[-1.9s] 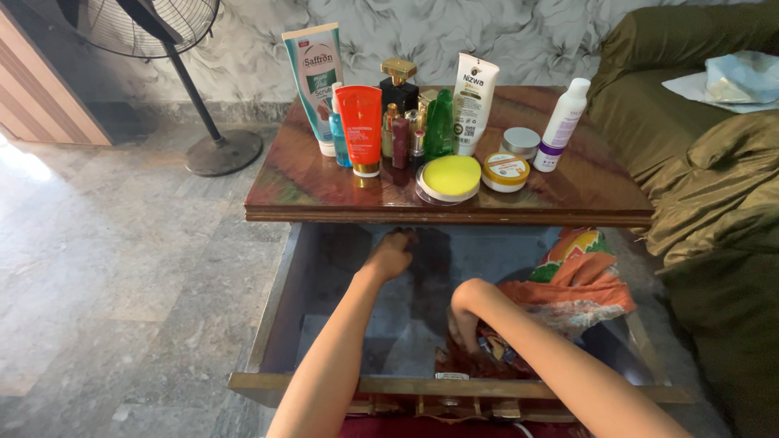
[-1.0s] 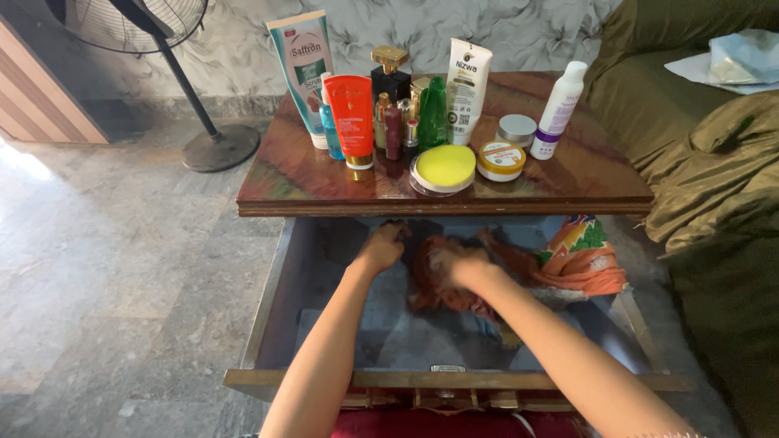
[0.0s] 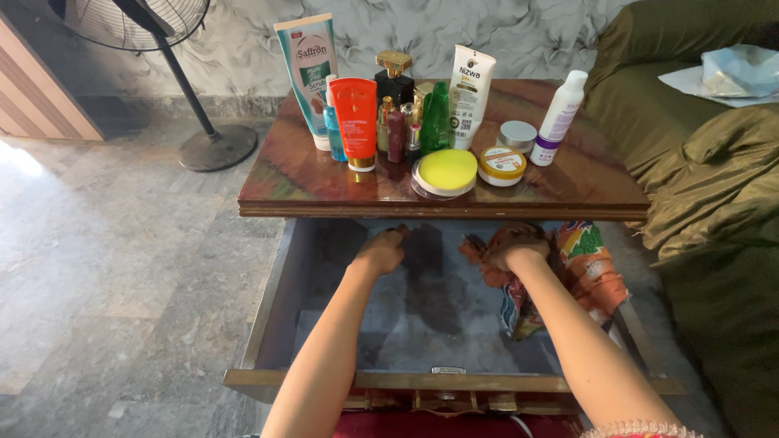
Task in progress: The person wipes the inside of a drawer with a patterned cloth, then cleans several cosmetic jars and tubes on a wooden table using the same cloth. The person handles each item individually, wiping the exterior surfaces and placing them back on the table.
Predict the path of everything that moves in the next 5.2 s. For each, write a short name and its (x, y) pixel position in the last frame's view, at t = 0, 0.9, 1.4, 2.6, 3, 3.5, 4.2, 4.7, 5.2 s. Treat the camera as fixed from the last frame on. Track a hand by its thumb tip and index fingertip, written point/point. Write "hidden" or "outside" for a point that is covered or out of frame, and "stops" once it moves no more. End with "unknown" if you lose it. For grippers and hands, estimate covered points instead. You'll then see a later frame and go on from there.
orange patterned cloth: (562, 275) (565, 285) (518, 261) (517, 268) (509, 288) (493, 283) (482, 286) (474, 288) (462, 302)
left hand: (399, 250)/(407, 230) (402, 249)/(410, 245) (401, 256)/(414, 235) (436, 267)/(436, 225) (457, 300)/(456, 240) (395, 267)/(387, 246) (405, 264)/(393, 236) (369, 249)/(345, 230) (404, 304)/(393, 303)
right hand: (482, 257)/(498, 242) (481, 268)/(489, 249) (447, 279)/(436, 250) (455, 272)/(444, 256) (469, 277)/(466, 238) (468, 266)/(458, 240) (449, 267)/(445, 241) (437, 275)/(425, 251) (438, 310)/(421, 291)

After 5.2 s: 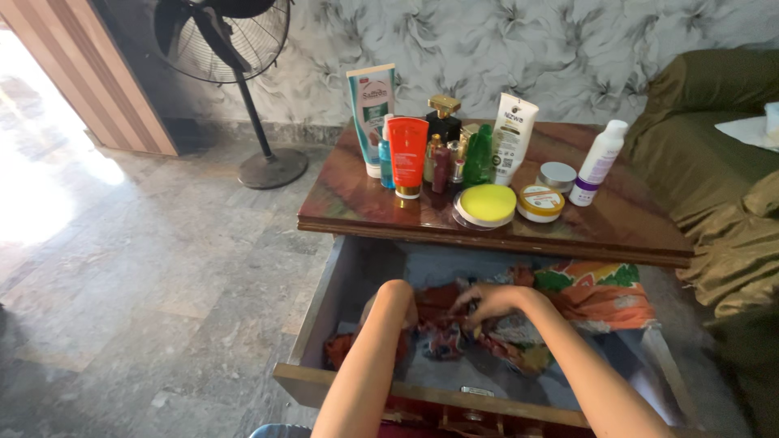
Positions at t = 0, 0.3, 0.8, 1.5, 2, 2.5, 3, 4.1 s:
orange patterned cloth: (493, 326) (484, 341) (569, 337) (518, 320) (518, 311) (524, 281) (520, 288) (523, 281)
left hand: (436, 322)/(425, 321) (404, 345)/(391, 346) (468, 367)/(467, 370) (464, 294)/(461, 273) (465, 283)/(458, 251) (438, 288)/(439, 255) (471, 294)/(485, 269) (460, 287)/(457, 266)
right hand: (469, 330)/(453, 311) (477, 337)/(460, 330) (510, 355)/(508, 348) (493, 297)/(498, 293) (467, 295)/(474, 247) (457, 309)/(450, 264) (501, 301)/(497, 266) (484, 279)/(492, 257)

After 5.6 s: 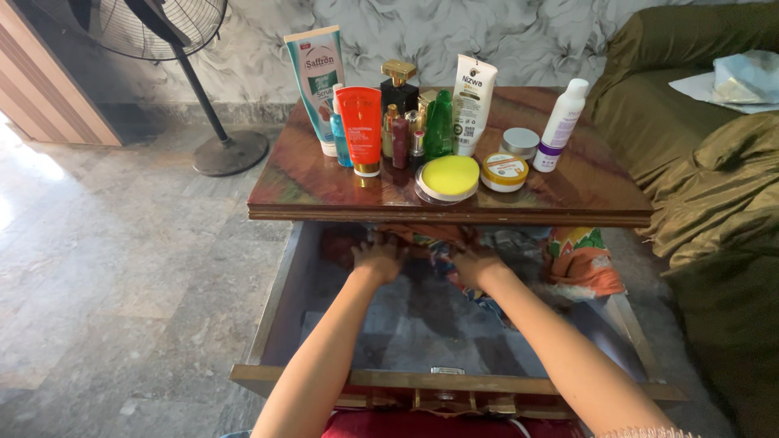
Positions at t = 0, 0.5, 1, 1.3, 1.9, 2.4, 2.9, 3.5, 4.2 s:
orange patterned cloth: (487, 249) (484, 251) (469, 252) (476, 252) (486, 256) (470, 249) (477, 267) stops
left hand: (406, 250)/(393, 234) (421, 269)/(422, 251) (397, 267)/(399, 242) (393, 275)/(383, 242) (431, 280)/(433, 252) (386, 267)/(375, 247) (429, 271)/(418, 243) (429, 283)/(435, 261) (440, 267)/(433, 244)
right hand: (451, 281)/(450, 253) (461, 278)/(457, 246) (462, 286)/(452, 244) (454, 298)/(429, 248) (472, 278)/(465, 255) (438, 280)/(423, 246) (494, 272)/(480, 247) (479, 263)/(463, 242) (449, 270)/(449, 251)

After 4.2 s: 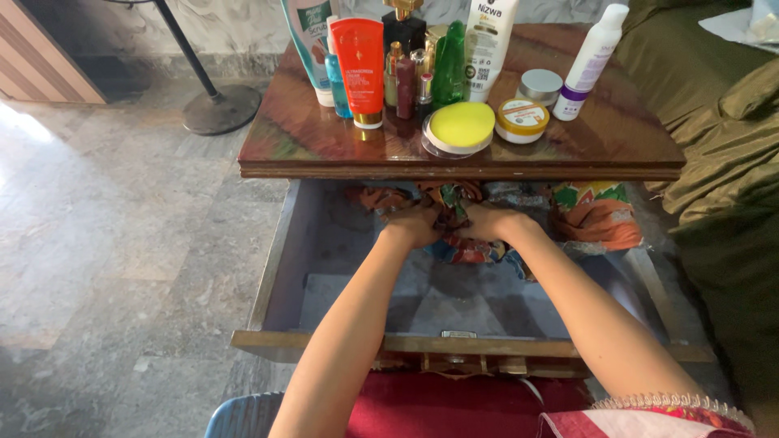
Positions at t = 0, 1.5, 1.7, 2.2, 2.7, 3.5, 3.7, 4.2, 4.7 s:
orange patterned cloth: (489, 231) (505, 227) (539, 230) (527, 228) (509, 212) (570, 213) (552, 195) (557, 197) (572, 207)
left hand: (446, 233)/(438, 208) (410, 201)/(406, 196) (412, 204)/(411, 200) (411, 205)/(412, 198) (433, 224)/(434, 214) (488, 220)/(515, 189) (481, 213)/(512, 175) (477, 212)/(508, 166) (473, 214)/(508, 167)
right hand: (456, 236)/(455, 215) (427, 257)/(425, 222) (473, 237)/(485, 184) (458, 241)/(440, 201) (482, 217)/(471, 204) (522, 213)/(520, 182) (534, 188)/(556, 162) (522, 193)/(538, 146) (591, 165)/(598, 140)

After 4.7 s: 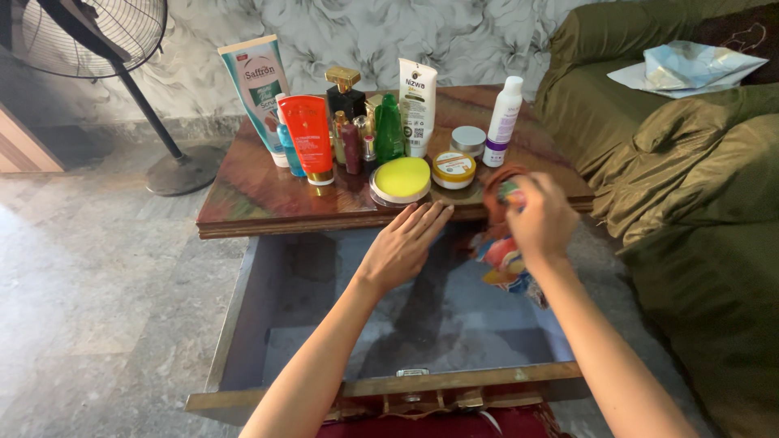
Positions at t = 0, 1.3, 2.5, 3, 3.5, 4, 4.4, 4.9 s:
orange patterned cloth: (505, 237) (504, 238) (530, 240) (501, 245) (534, 244) (504, 253) (525, 245) (509, 251)
right hand: (516, 201)/(517, 181) (479, 197)/(487, 180) (548, 191)/(558, 172) (494, 209)/(496, 186) (576, 196)/(599, 185) (489, 204)/(495, 187) (542, 182)/(553, 175) (515, 204)/(518, 185)

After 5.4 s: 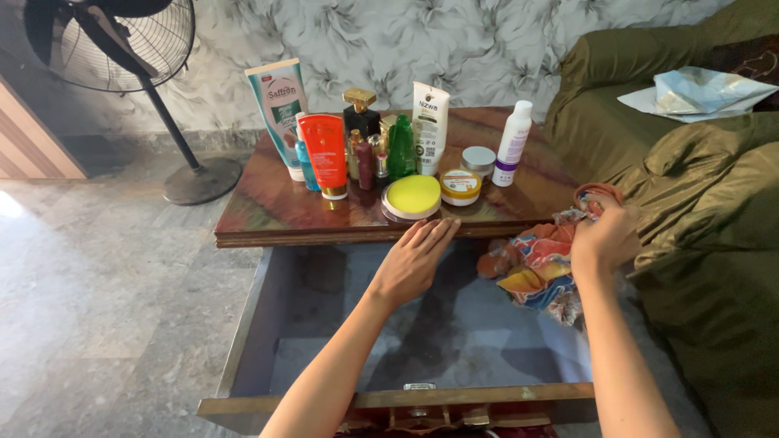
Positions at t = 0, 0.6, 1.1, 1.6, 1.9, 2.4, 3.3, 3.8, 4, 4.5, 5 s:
orange patterned cloth: (548, 255) (525, 270) (506, 279) (513, 275) (522, 277) (508, 276) (509, 278) (506, 277) (500, 276) (506, 271) (525, 265)
right hand: (588, 211)/(593, 195) (528, 225)/(514, 206) (470, 255)/(476, 228) (496, 237)/(491, 218) (514, 240)/(523, 214) (480, 249)/(483, 227) (497, 230)/(502, 215) (471, 250)/(474, 234) (472, 247)/(472, 232) (501, 243)/(493, 229) (556, 222)/(571, 213)

